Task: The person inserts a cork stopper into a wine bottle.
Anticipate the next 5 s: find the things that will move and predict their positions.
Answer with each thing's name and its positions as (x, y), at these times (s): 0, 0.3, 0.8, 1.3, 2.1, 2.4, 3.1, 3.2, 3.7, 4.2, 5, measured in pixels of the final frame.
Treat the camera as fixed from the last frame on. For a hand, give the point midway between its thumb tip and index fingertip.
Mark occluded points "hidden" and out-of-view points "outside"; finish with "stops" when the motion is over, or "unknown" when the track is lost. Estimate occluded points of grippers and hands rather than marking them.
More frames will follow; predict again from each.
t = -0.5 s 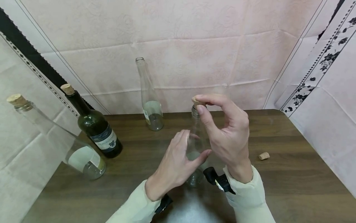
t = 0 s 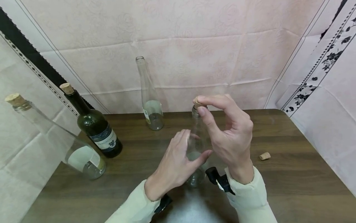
clear glass bottle: (196, 147) (196, 148) (193, 148) (181, 142) (158, 132) (149, 127) (136, 119) (135, 118) (128, 113) (123, 108) (120, 107)
cork stopper: (199, 103) (199, 103) (195, 102) (177, 96) (147, 87) (136, 84) (119, 75) (119, 74) (111, 70) (104, 67) (102, 66)
cork stopper: (265, 156) (265, 156) (265, 156) (265, 156) (265, 156) (265, 156) (265, 156) (265, 156) (266, 161) (267, 154) (262, 149)
left hand: (204, 145) (204, 146) (200, 144) (186, 138) (163, 125) (152, 121) (137, 111) (135, 110) (127, 105) (120, 99) (142, 94)
right hand: (199, 105) (199, 106) (212, 104) (225, 112) (234, 132) (240, 139) (259, 153) (259, 155) (266, 159) (263, 152) (259, 146)

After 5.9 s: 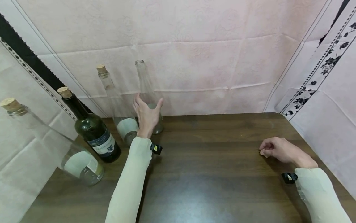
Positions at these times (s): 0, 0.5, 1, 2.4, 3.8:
clear glass bottle: (150, 100) (152, 102) (154, 105) (162, 125) (195, 152)
cork stopper: (262, 152) hidden hidden (240, 117) (211, 111)
left hand: (150, 95) (151, 99) (154, 104) (166, 124) (200, 153)
right hand: (259, 153) (257, 150) (254, 142) (237, 114) (216, 108)

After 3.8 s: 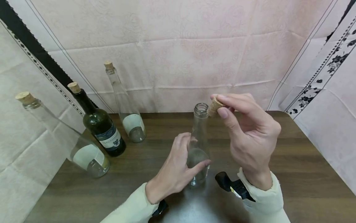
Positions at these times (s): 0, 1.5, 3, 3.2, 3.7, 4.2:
clear glass bottle: (199, 146) (199, 148) (176, 127) (174, 123) (167, 113) (161, 104)
cork stopper: (215, 107) (202, 105) (172, 83) (169, 80) (160, 71) (153, 64)
left hand: (203, 149) (204, 151) (179, 129) (176, 125) (168, 114) (160, 104)
right hand: (219, 104) (201, 105) (228, 115) (230, 117) (229, 123) (234, 123)

